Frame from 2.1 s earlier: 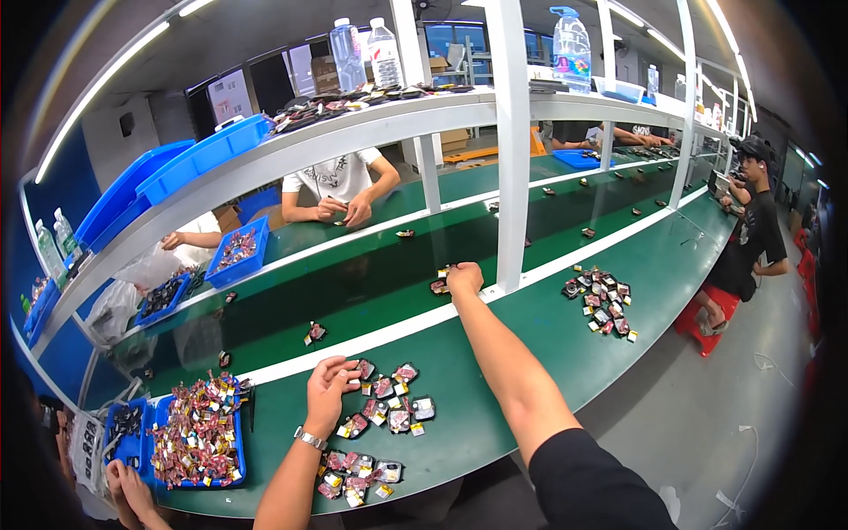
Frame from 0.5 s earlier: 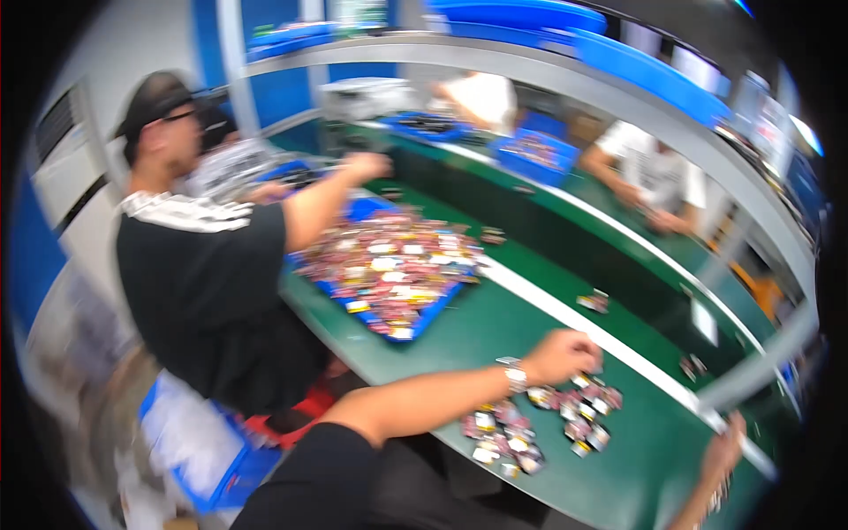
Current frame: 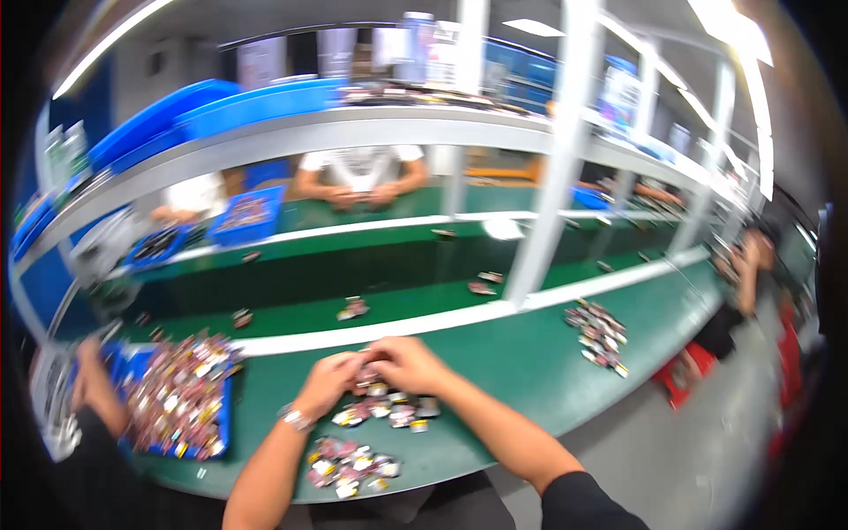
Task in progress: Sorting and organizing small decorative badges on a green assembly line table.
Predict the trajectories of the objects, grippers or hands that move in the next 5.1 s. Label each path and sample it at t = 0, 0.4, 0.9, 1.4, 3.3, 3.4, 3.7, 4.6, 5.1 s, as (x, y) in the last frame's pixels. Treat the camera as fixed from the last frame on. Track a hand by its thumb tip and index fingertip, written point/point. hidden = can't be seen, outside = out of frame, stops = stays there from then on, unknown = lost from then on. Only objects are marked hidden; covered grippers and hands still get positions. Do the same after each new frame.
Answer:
small black casing with pink circuit board: (367, 358) (354, 369) (353, 363) (355, 364) (359, 367) (358, 366) (357, 365) (356, 360) (358, 358)
left hand: (355, 360)/(369, 362) (334, 360)/(343, 356) (343, 361)/(351, 352) (348, 366)/(357, 354) (345, 367)/(351, 355) stops
right hand: (373, 367)/(367, 357) (351, 370)/(347, 364) (364, 380)/(359, 369) (367, 379)/(369, 370) (357, 375)/(355, 367) stops

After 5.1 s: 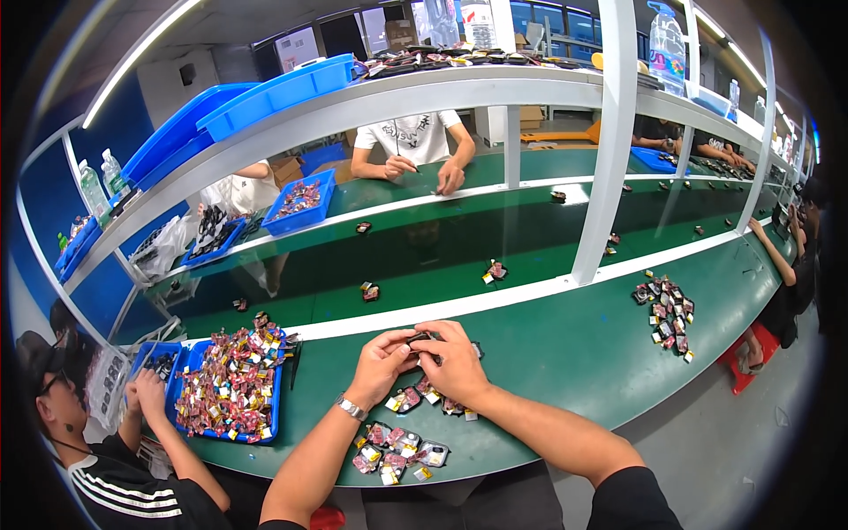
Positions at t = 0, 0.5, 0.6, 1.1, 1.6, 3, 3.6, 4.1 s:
small black casing with pink circuit board: (419, 342) (420, 343) (419, 344) (417, 346) (418, 344) (394, 344) (503, 266) (503, 266)
small black casing with pink circuit board: (496, 272) (496, 272) (496, 272) (496, 272) (496, 272) (496, 272) (482, 288) (476, 295)
right hand: (425, 354)/(416, 345) (423, 355)/(417, 345) (423, 355)/(417, 344) (421, 353)/(417, 344) (421, 354)/(415, 344) (413, 352)/(412, 334) (543, 238)/(551, 234) (489, 293)/(490, 274)

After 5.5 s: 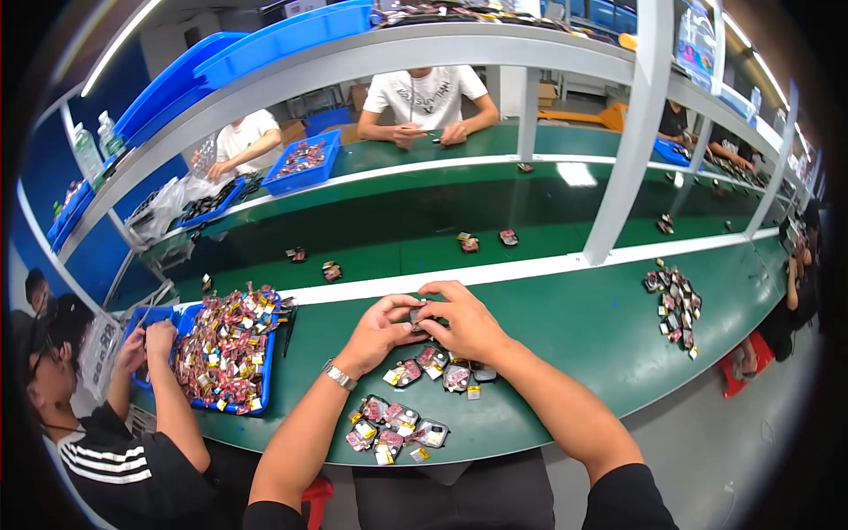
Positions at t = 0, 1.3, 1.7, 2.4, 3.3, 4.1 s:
small black casing with pink circuit board: (416, 317) (402, 320) (399, 325) (380, 327) (382, 308) (449, 254)
small black casing with pink circuit board: (468, 242) (468, 242) (468, 242) (468, 242) (468, 242) (505, 237)
left hand: (412, 325)/(417, 302) (405, 318)/(411, 303) (402, 315)/(406, 300) (402, 310)/(408, 297) stops
right hand: (426, 323)/(423, 318) (416, 326)/(411, 317) (415, 321)/(410, 311) (415, 316)/(412, 306) (410, 297)/(412, 288) (502, 246)/(517, 230)

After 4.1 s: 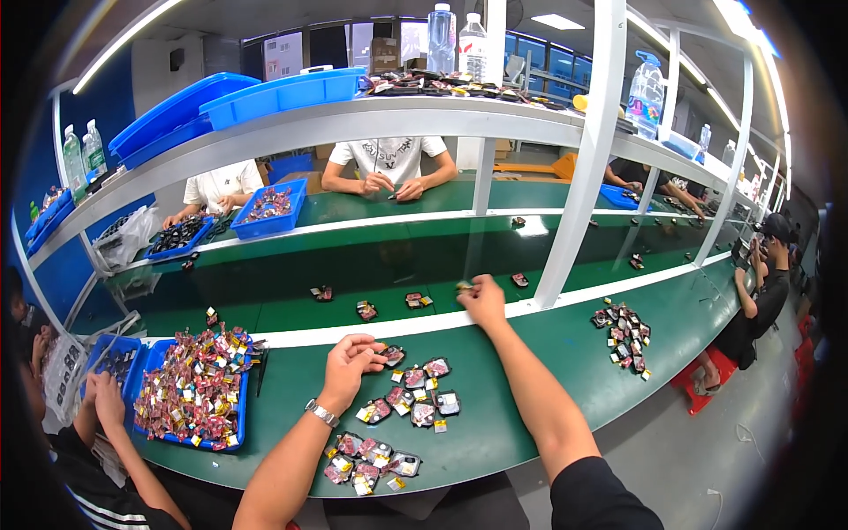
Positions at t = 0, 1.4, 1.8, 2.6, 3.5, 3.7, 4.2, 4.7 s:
small black casing with pink circuit board: (465, 288) (376, 354) (364, 356) (376, 360) (382, 356) stops
right hand: (460, 297)/(473, 282) (390, 358)/(383, 349) (391, 361)/(388, 353) (390, 370)/(388, 367) (383, 365)/(381, 361) (381, 365)/(379, 359) (379, 365)/(375, 358) (377, 368)/(372, 360)

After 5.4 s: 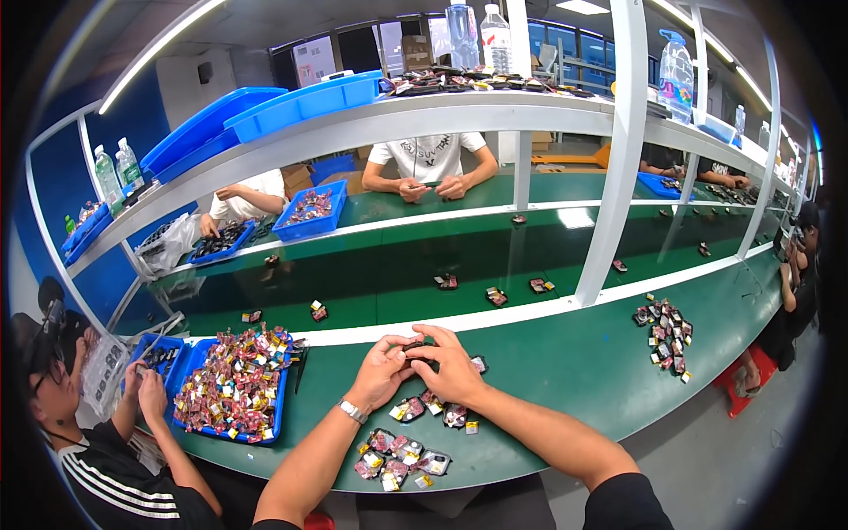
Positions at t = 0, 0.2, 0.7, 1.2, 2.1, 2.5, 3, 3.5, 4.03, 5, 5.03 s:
small black casing with pink circuit board: (415, 350) (414, 356) (401, 355) (407, 355) (433, 311) stops
small black casing with pink circuit board: (496, 297) (496, 297) (496, 297) (496, 297) (526, 291) (431, 342) (410, 356) (412, 355) (416, 358) (422, 354) (423, 354)
left hand: (405, 353)/(407, 342) (406, 352)/(409, 341) (411, 352)/(413, 340) (410, 351)/(413, 339) (406, 343)/(414, 328) (401, 341)/(416, 336) (412, 351)/(423, 337) (413, 352)/(421, 336) (418, 355)/(425, 342) stops
right hand: (417, 362)/(412, 354) (421, 355)/(419, 348) (420, 354)/(418, 347) (418, 355)/(418, 346) (523, 301)/(540, 281) (459, 347)/(442, 309) (428, 364)/(426, 343) (432, 361)/(427, 350) (438, 365)/(435, 355) (430, 366)/(428, 360) (429, 365)/(428, 359)

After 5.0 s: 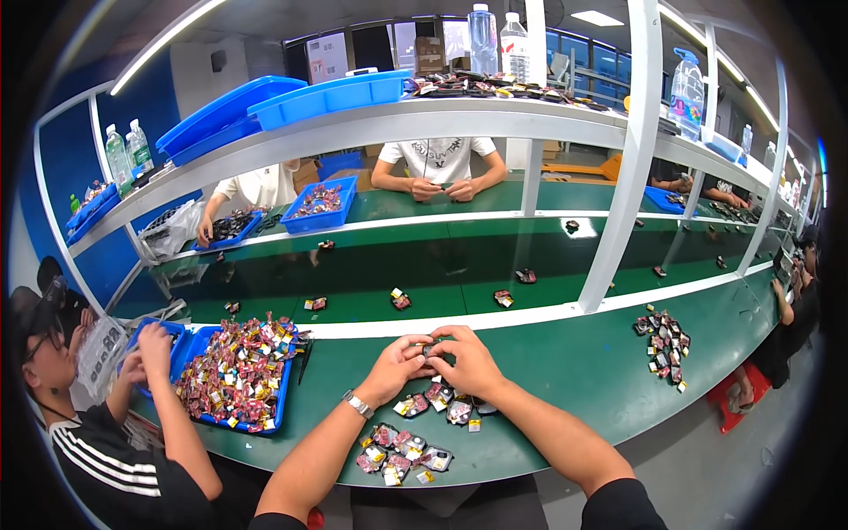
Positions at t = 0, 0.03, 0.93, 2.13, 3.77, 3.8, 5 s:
small black casing with pink circuit board: (432, 350) (433, 350) (430, 349) (425, 346) (498, 296) stops
small black casing with pink circuit board: (526, 276) (526, 276) (526, 276) (526, 276) (434, 355) stops
right hand: (434, 363)/(433, 358) (433, 363)/(432, 357) (430, 360)/(425, 350) (427, 354)/(428, 343) (446, 348)/(443, 338) (445, 348)/(442, 338) (448, 373)/(444, 368)

